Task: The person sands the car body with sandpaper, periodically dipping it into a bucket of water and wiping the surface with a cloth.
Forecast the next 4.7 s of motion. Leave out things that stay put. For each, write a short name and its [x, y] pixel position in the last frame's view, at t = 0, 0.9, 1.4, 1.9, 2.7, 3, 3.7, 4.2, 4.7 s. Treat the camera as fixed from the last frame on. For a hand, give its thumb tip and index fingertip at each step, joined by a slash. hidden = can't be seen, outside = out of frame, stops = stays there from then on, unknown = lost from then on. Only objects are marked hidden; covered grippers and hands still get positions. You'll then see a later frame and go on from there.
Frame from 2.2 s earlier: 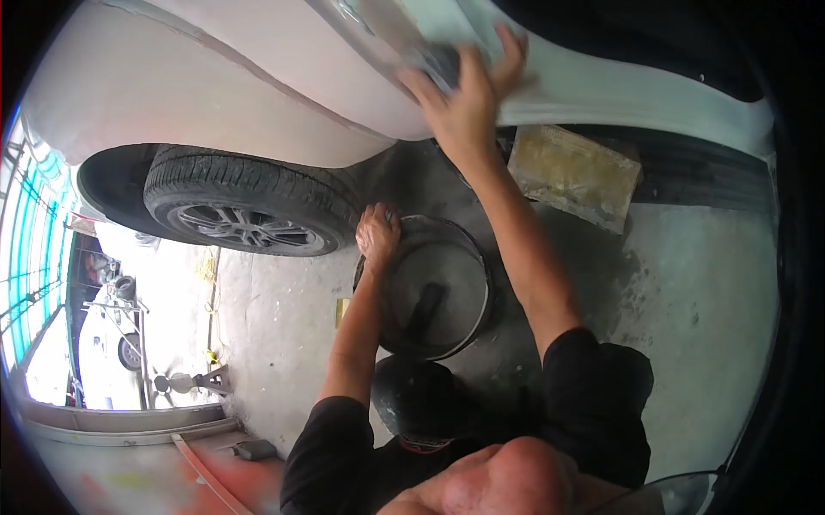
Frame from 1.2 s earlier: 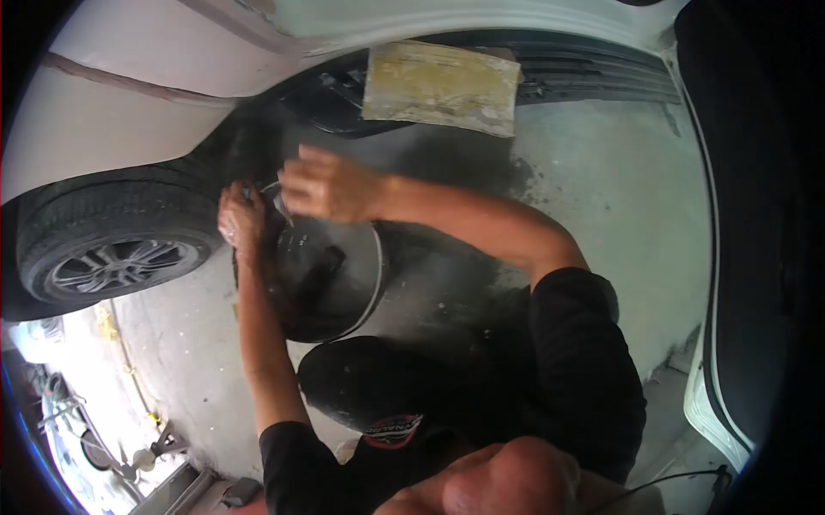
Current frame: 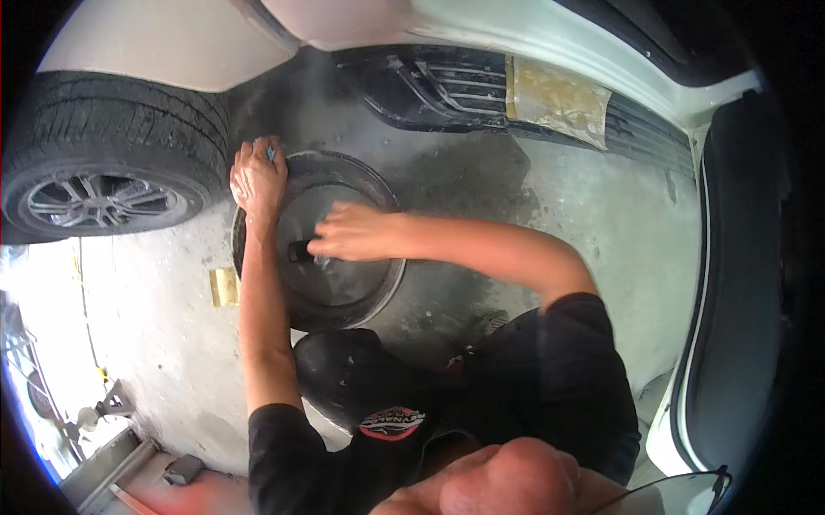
folded gray sandpaper: [320, 252] [411, 95] [436, 29] [431, 24] [428, 19] [427, 23] [413, 0] outside [431, 20]
right hand: [336, 247]/[327, 247] [385, 97]/[417, 96] [411, 26]/[446, 32] [393, 22]/[437, 16] [389, 13]/[430, 12] [392, 22]/[434, 22] [375, 2]/[423, 0] outside [396, 16]/[433, 15]

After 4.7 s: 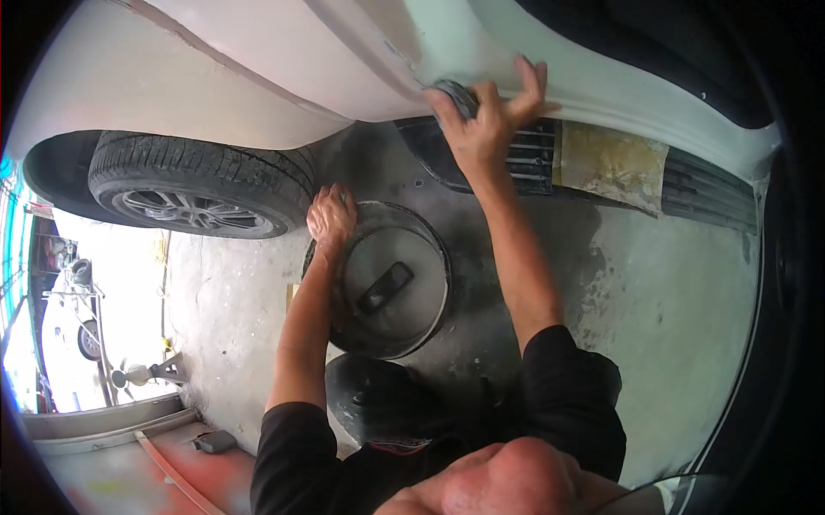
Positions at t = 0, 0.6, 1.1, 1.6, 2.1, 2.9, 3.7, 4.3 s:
folded gray sandpaper: [455, 97] [436, 80] outside [412, 39] [449, 96] outside [401, 122] [335, 17]
right hand: [420, 97]/[459, 90] [395, 82]/[440, 75] [319, 8]/outside [366, 41]/[419, 19] [429, 96]/[467, 85] outside [409, 137]/[409, 95] [361, 61]/[356, 27]

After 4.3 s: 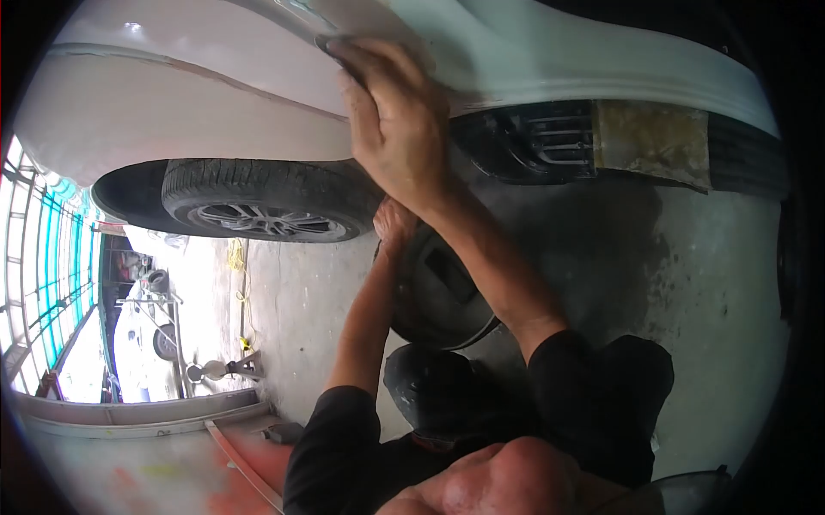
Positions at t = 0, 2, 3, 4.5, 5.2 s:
folded gray sandpaper: [338, 54] [424, 114] [439, 112] [413, 102] [516, 178]
right hand: [369, 85]/[356, 58] [431, 132]/[421, 91] [434, 119]/[427, 94] [408, 109]/[400, 81] [513, 187]/[512, 171]

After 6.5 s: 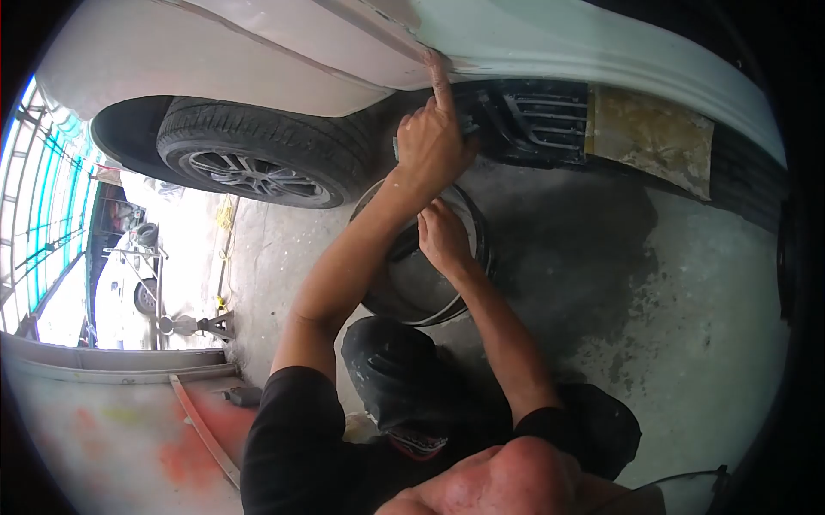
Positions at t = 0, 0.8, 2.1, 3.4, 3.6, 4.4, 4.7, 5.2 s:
folded gray sandpaper: [425, 206] [460, 97] [427, 34] [433, 54] [434, 44] [399, 25] [399, 18] [476, 82]
small blue cloth: [464, 129] [366, 184] [368, 183] [370, 182] [369, 182] [369, 185] [359, 184] [425, 213]
left hand: [472, 143]/[424, 57] [371, 184]/[361, 166] [372, 181]/[365, 170] [374, 181]/[365, 172] [373, 181]/[365, 170] [373, 183]/[365, 171] [362, 177]/[359, 166] [429, 212]/[430, 199]
right hand: [418, 215]/[416, 205] [455, 102]/[455, 73] [406, 57]/[392, 12] [401, 68]/[392, 19] [408, 60]/[394, 15] [378, 50]/[361, 4] [393, 54]/[370, 10] [446, 94]/[438, 51]

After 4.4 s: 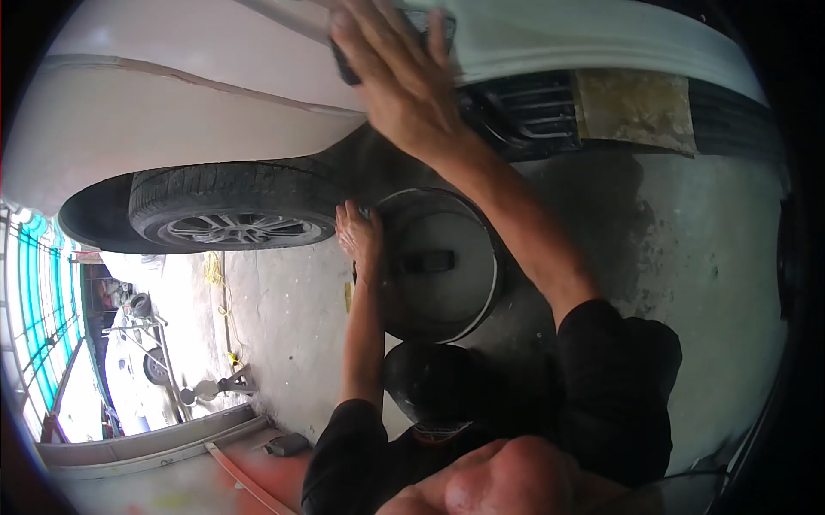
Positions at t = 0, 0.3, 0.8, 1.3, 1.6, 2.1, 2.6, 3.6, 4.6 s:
folded gray sandpaper: [387, 45] [383, 37] [470, 92] [500, 155] [508, 150] [502, 162] [514, 168] [491, 91] [450, 65]
small blue cloth: [365, 214] [356, 216] [429, 229] [395, 206] [352, 178] [351, 94] [423, 114] [346, 209] [356, 204]
left hand: [368, 211]/[357, 201] [357, 208]/[351, 198] [432, 228]/[431, 214] [453, 274]/[455, 258] [358, 179]/[368, 145] [418, 101]/[448, 69] [430, 119]/[336, 41] [355, 211]/[343, 197] [362, 206]/[352, 198]
right hand: [364, 76]/[343, 27] [379, 78]/[351, 32] [437, 109]/[427, 66] [492, 177]/[502, 139] [503, 167]/[508, 136] [502, 172]/[502, 147] [519, 179]/[512, 154] [438, 100]/[438, 65] [413, 99]/[411, 58]

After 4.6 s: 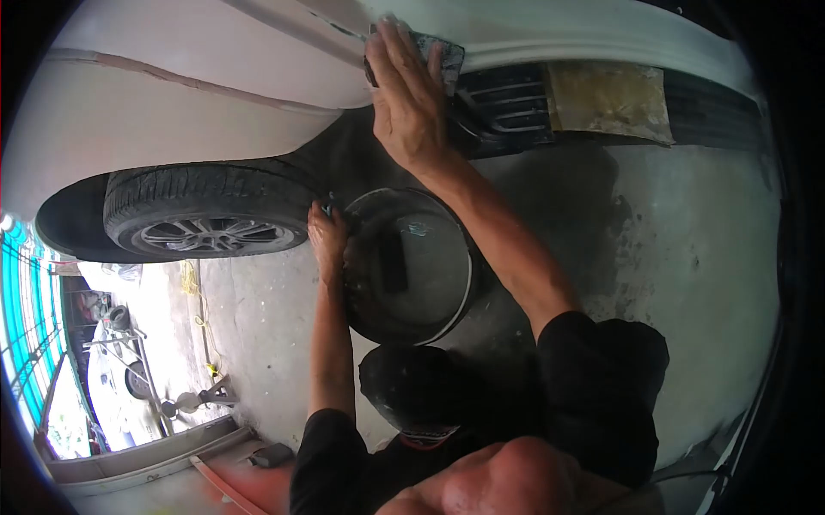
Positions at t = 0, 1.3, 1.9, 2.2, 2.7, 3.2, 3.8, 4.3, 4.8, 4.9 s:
folded gray sandpaper: [419, 58] outside [424, 41] [451, 60] [468, 188] [511, 237] [499, 232] [490, 228] [487, 232] [464, 232]
small blue cloth: [327, 206] [330, 207] [334, 204] [333, 206] [428, 253] hidden hidden [330, 95] [313, 217] [317, 208]
left hand: [333, 207]/[324, 200] [336, 206]/[324, 202] [339, 208]/[327, 199] [337, 213]/[326, 200] [433, 253]/[430, 234] [428, 286]/[430, 274] unknown
right hand: [382, 93]/[380, 50] [293, 34]/outside outside [460, 79]/[395, 72] [461, 183]/[464, 178] [502, 216]/[485, 203] unknown

